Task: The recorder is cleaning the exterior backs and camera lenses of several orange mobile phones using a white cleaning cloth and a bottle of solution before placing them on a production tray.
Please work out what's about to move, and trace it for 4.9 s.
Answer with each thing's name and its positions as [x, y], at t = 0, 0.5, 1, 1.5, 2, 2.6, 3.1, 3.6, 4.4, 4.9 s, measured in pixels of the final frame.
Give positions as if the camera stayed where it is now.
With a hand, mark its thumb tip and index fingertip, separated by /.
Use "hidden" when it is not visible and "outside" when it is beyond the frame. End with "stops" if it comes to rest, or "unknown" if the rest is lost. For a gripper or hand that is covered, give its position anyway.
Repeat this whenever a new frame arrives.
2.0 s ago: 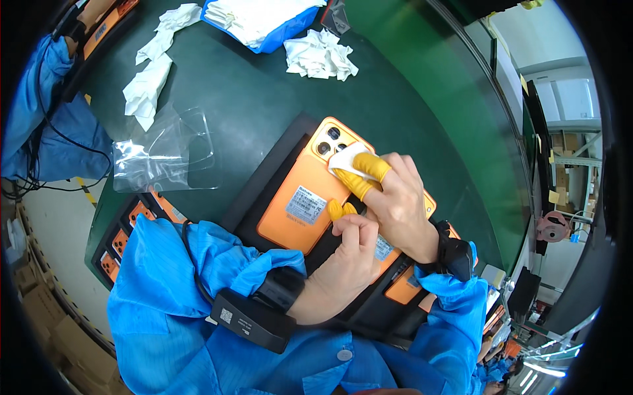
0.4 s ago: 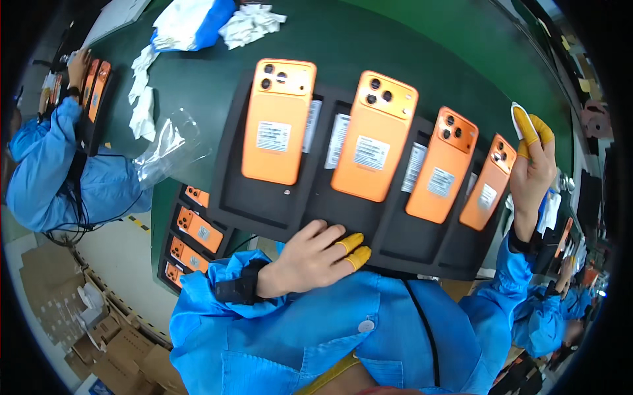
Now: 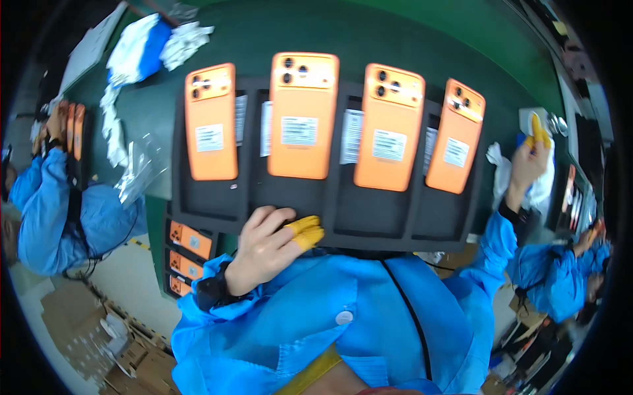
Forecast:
black foam tray of orange phones: [331, 163] [359, 162] [386, 164] [403, 90] outside outside stops
black foam tray of orange phones: [188, 252] [188, 252] [188, 252] [188, 252] [188, 252] [188, 252] [188, 252] [195, 242] [212, 260] [170, 285]
folded white cleaning cloth: [532, 125] [525, 121] [517, 118] [513, 122] [520, 132] [568, 165] hidden hidden hidden hidden
orange phone: [177, 208] [177, 208] [177, 208] [177, 208] [177, 208] [177, 208] [177, 208] [195, 208] [224, 225] [176, 253]
orange phone: [191, 239] [191, 239] [191, 239] [191, 239] [191, 239] [191, 239] [191, 239] [196, 236] [216, 252] [172, 284]
left hand: [302, 246]/[311, 233] [301, 251]/[301, 230] [296, 246]/[297, 227] [330, 168]/[332, 148] [370, 10]/outside [369, 103]/[378, 87] [203, 253]/[222, 242] [214, 262]/[219, 257] [229, 278]/[229, 272] [192, 311]/[189, 305]
right hand: [526, 133]/[531, 120] [522, 135]/[528, 121] [512, 135]/[517, 122] [510, 140]/[516, 122] [515, 142]/[526, 134] [561, 174]/[571, 169] [559, 152]/[568, 145] [532, 125]/[536, 110] [507, 119]/[508, 105] [502, 122]/[502, 106]

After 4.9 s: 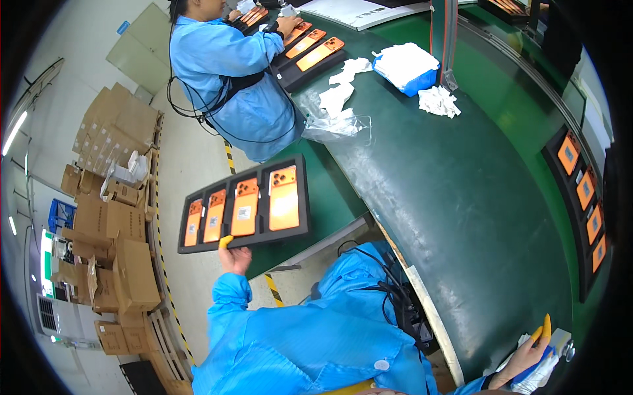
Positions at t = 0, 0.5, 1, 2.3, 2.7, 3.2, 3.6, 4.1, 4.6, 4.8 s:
black foam tray of orange phones: [240, 205] [331, 178] [455, 249] [457, 256] stops
white cleaning cloth: [517, 351] [517, 351] [517, 351] [510, 283] [506, 282] [507, 284] [510, 278] [512, 280] [511, 305] [529, 337]
orange phone: [284, 197] [418, 216] [493, 319] [491, 327] stops
orange phone: [244, 206] [346, 184] [472, 279] [494, 286] stops
left hand: [230, 236]/[233, 230] [297, 225]/[311, 204] [394, 308]/[396, 309] [516, 260]/[516, 266] [507, 271]/[508, 274] [504, 265]/[512, 269] [509, 266]/[515, 266] [515, 264]/[516, 271] [501, 301]/[500, 303] [458, 326]/[476, 308]
right hand: [538, 334]/[547, 323] [520, 327]/[534, 312] [488, 342]/[504, 335] [521, 296]/[524, 283] [509, 296]/[522, 283] [517, 298]/[529, 284] [519, 297]/[530, 282] [512, 294]/[513, 285] [524, 309]/[529, 297] [542, 338]/[546, 331]

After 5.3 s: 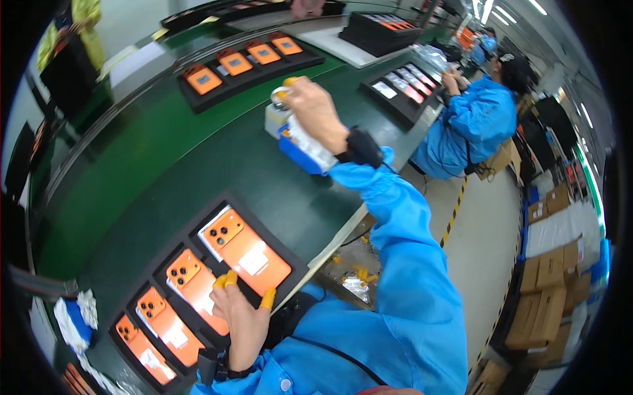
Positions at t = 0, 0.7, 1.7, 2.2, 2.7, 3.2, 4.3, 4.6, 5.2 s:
white cleaning cloth: [284, 96] [268, 100] [226, 210] [236, 210] [229, 207] [207, 169] [187, 187] [170, 210] [174, 188]
orange phone: [247, 253] [227, 261] [225, 222] [228, 222] [226, 225] [224, 218] [173, 221] [162, 234] [173, 231]
left hand: [268, 293]/[233, 276] [223, 288]/[183, 264] [259, 263]/[236, 244] [259, 263]/[236, 244] [258, 264]/[230, 239] [274, 248]/[228, 225] [181, 235]/[168, 213] [172, 244]/[159, 223] [181, 235]/[166, 226]
right hand: [287, 104]/[286, 101] [274, 119]/[272, 109] [250, 218]/[232, 214] [258, 219]/[241, 218] [248, 215]/[233, 213] [225, 177]/[205, 171] [212, 206]/[183, 196] [195, 228]/[171, 225] [186, 201]/[167, 195]

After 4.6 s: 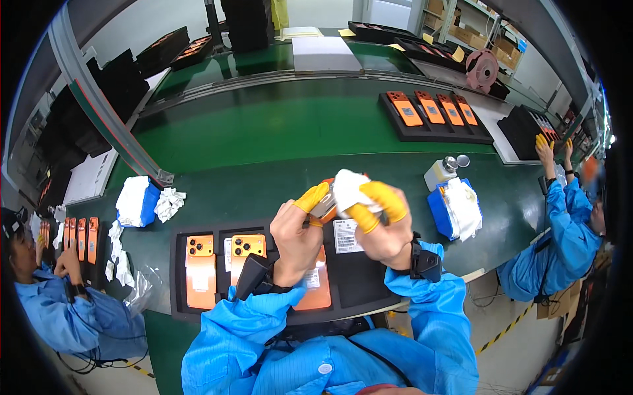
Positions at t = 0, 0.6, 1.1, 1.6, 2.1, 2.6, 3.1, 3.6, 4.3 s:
white cleaning cloth: [350, 191] [370, 179] [358, 168] [337, 187] [334, 193] [335, 179] [354, 174] [331, 199] [343, 187]
orange phone: [328, 202] [336, 206] [337, 227] [324, 211] [330, 209] [315, 201] [319, 204] [310, 200] [315, 204]
left hand: [314, 214]/[321, 191] [327, 212]/[320, 197] [329, 220]/[342, 220] [314, 203]/[333, 203] [315, 200]/[332, 199] [299, 191]/[321, 193] [299, 201]/[321, 195] [295, 201]/[315, 193] [298, 206]/[319, 198]
right hand: [355, 216]/[349, 202] [371, 194]/[363, 180] [363, 182]/[360, 168] [353, 208]/[337, 193] [345, 209]/[335, 198] [342, 196]/[333, 181] [355, 199]/[350, 178] [343, 225]/[329, 211] [351, 222]/[339, 204]

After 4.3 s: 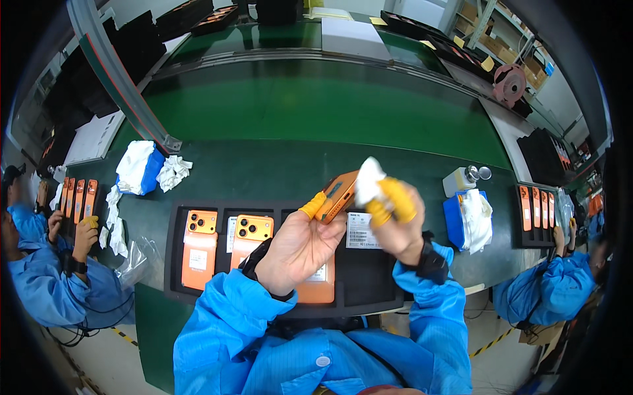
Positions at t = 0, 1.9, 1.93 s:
white cleaning cloth: [369, 181] [482, 169] [481, 169]
orange phone: [338, 196] [368, 219] [368, 219]
orange phone: [315, 267] [312, 250] [309, 247]
left hand: [318, 194]/[341, 188] [305, 278]/[293, 261] [305, 275]/[293, 258]
right hand: [370, 218]/[364, 199] [484, 181]/[479, 169] [484, 182]/[481, 168]

